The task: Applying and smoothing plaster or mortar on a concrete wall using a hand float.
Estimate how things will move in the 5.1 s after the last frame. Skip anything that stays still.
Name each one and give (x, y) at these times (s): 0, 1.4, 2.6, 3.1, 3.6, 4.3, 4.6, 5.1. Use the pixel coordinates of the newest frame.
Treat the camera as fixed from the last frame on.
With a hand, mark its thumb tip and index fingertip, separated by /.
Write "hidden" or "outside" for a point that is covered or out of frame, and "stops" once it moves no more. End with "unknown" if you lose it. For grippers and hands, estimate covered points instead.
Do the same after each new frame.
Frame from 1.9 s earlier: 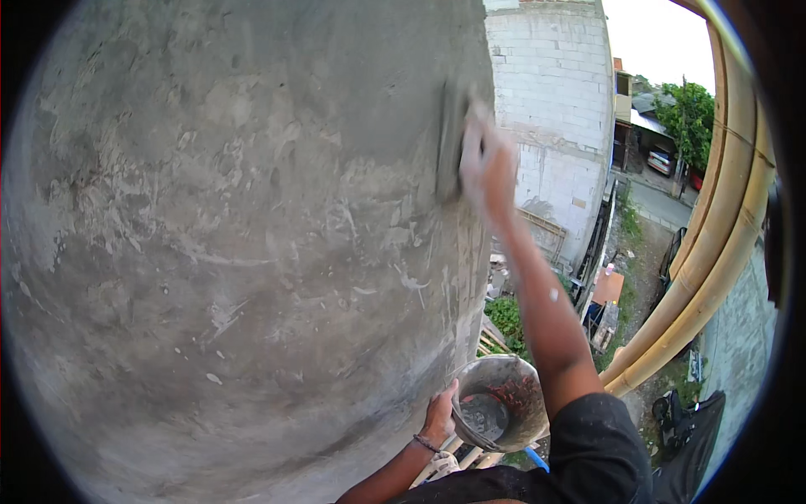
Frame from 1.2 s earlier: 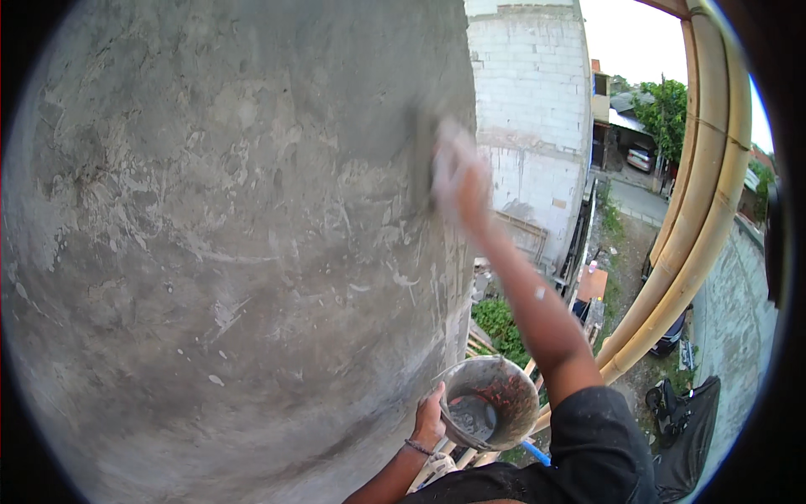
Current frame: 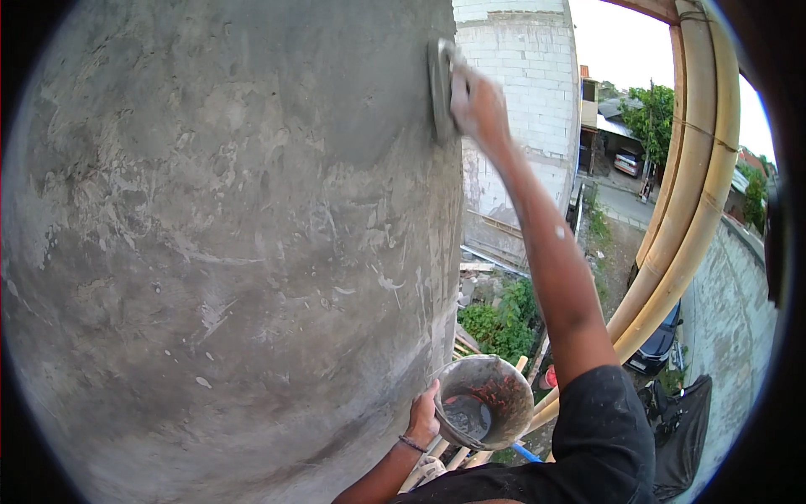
rectangular hand float: (442, 91) (442, 5) (534, 347) (467, 387) (470, 429) (522, 324) (502, 17) (470, 104)
mortar-stained bucket: (482, 402) (482, 396) (474, 401) (482, 386) (480, 395) (488, 375) (489, 357) (479, 373)
left hand: (435, 380)/(442, 379) (430, 377)/(439, 378) (429, 378)/(437, 379) (464, 345)/(468, 342) (486, 361)/(486, 353) (427, 349)/(436, 344) (425, 343)/(436, 337) (422, 356)/(426, 351)
right hand: (458, 75)/(454, 56) outside (543, 334)/(528, 330) (470, 375)/(470, 372) (459, 411)/(456, 410) (536, 311)/(519, 307) (517, 12)/(497, 7) (483, 82)/(477, 71)

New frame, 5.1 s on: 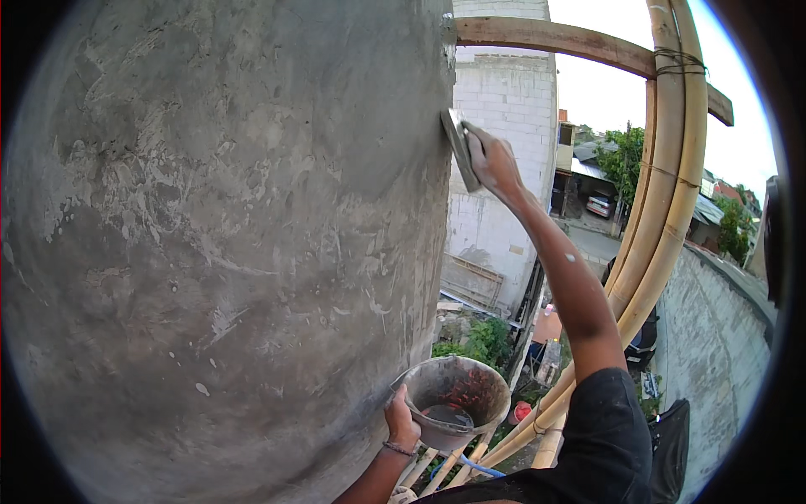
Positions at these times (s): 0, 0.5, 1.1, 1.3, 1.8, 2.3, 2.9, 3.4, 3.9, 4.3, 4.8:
rectangular hand float: (461, 150) (450, 61) (451, 50) (461, 178) (520, 143) (461, 124) (458, 144) (462, 90) (526, 175) (522, 203) (466, 173)
right hand: (475, 130)/(470, 119) (464, 50)/(459, 50) (465, 33)/(462, 33) (473, 167)/(469, 148) (530, 144)/(517, 136) (476, 113)/(473, 96) (475, 130)/(473, 117) (479, 80)/(481, 67) (537, 177)/(524, 169) (536, 204)/(522, 194) (480, 160)/(475, 142)

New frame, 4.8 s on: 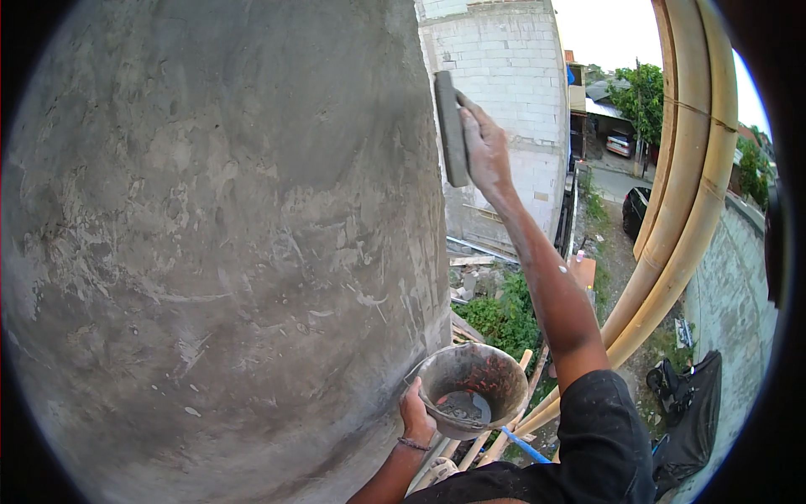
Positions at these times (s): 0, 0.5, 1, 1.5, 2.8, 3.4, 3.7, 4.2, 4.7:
rectangular hand float: (452, 129) (423, 128) (403, 133) (405, 5) (402, 34) (441, 68) (417, 7) (445, 20) outside
mortar-stained bucket: (471, 389) (472, 390) (475, 386) (478, 387) (489, 389) stops
left hand: (416, 377)/(422, 372) (415, 376)/(423, 371) (420, 372)/(427, 366) (425, 372)/(433, 368) (434, 374)/(442, 370) (437, 374)/(444, 369) (435, 376)/(440, 372) stops
right hand: (465, 111)/(457, 91) (441, 117)/(437, 88) (422, 111)/(418, 83) outside (414, 10)/(413, 2) (440, 36)/(438, 38) outside outside/(434, 14) outside

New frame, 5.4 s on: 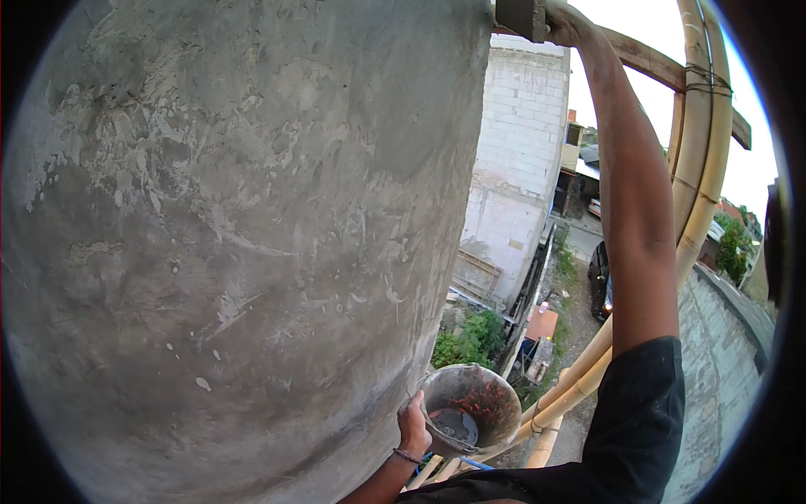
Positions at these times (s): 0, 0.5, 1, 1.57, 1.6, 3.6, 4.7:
rectangular hand float: (520, 18) (508, 127) (477, 198) (408, 245) (404, 264) (434, 459) (375, 0)
mortar-stained bucket: (470, 411) (472, 414) (456, 417) (440, 426) (438, 427) (451, 429) (440, 424)
left hand: (417, 389)/(422, 386) (420, 393)/(429, 390) (403, 397)/(414, 395) (382, 410)/(392, 407) (381, 411)/(391, 407) (456, 404)/(453, 393) (375, 405)/(386, 400)
right hand: (513, 9)/(521, 15) (509, 97)/(506, 125) (487, 181)/(485, 197) (422, 243)/(425, 204) (417, 271)/(418, 233) (424, 435)/(418, 441) outside

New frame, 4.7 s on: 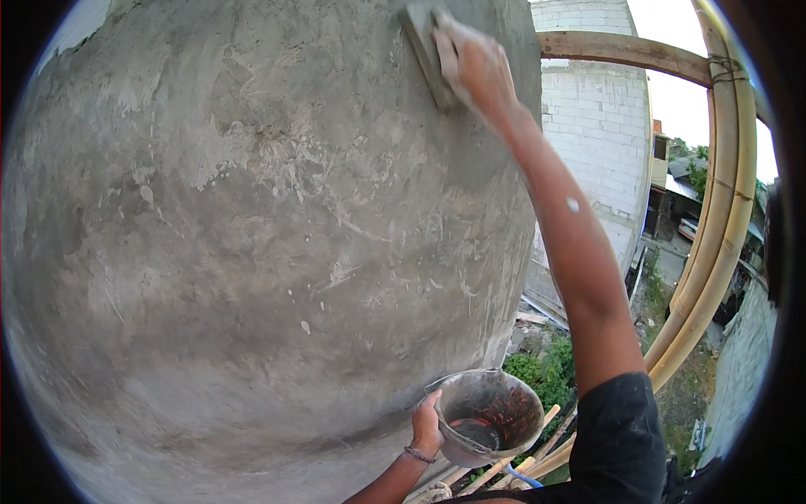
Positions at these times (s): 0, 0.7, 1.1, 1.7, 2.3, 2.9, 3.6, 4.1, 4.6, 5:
rectangular hand float: (429, 55) (436, 44) (414, 41) (351, 121) (416, 47) (455, 39) (444, 87) (420, 123) (393, 185) (382, 196)
right hand: (440, 35)/(440, 11) (447, 15)/outside (427, 15)/outside (377, 106)/(356, 96) (430, 33)/(421, 12) (464, 27)/(453, 7) (460, 84)/(441, 62) (435, 119)/(416, 103) (418, 185)/(390, 171) (408, 210)/(381, 189)

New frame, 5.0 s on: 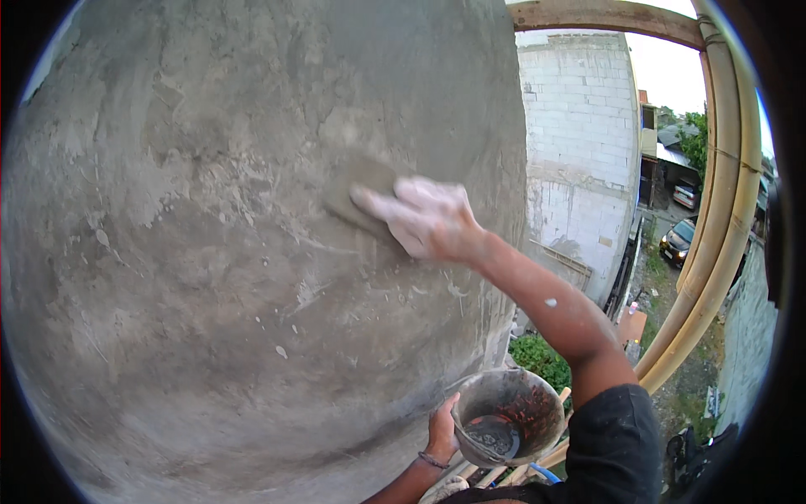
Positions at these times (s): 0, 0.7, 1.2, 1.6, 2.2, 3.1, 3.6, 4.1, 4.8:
rectangular hand float: (370, 199) (435, 35) (453, 41) (406, 61) (400, 38) (522, 346) (545, 417) (498, 417) (523, 288)
mortar-stained bucket: (506, 417) (513, 422) (524, 418) (524, 410) (532, 412) (513, 424) (521, 408) (521, 420) (511, 438)
left hand: (453, 396)/(464, 393) (466, 394)/(475, 393) (477, 388)/(488, 390) (478, 381)/(487, 383) (488, 381)/(497, 382) (471, 396)/(480, 396) (495, 371)/(495, 373) (512, 377)/(518, 372) (542, 411)/(536, 401)
right hand: (400, 213)/(368, 193) (447, 28)/(428, 7) (463, 36)/(447, 15) (421, 49)/(398, 28) (419, 26)/(398, 7) (532, 339)/(525, 317) (557, 406)/(550, 398) (501, 416)/(500, 406) (522, 409)/(516, 397)

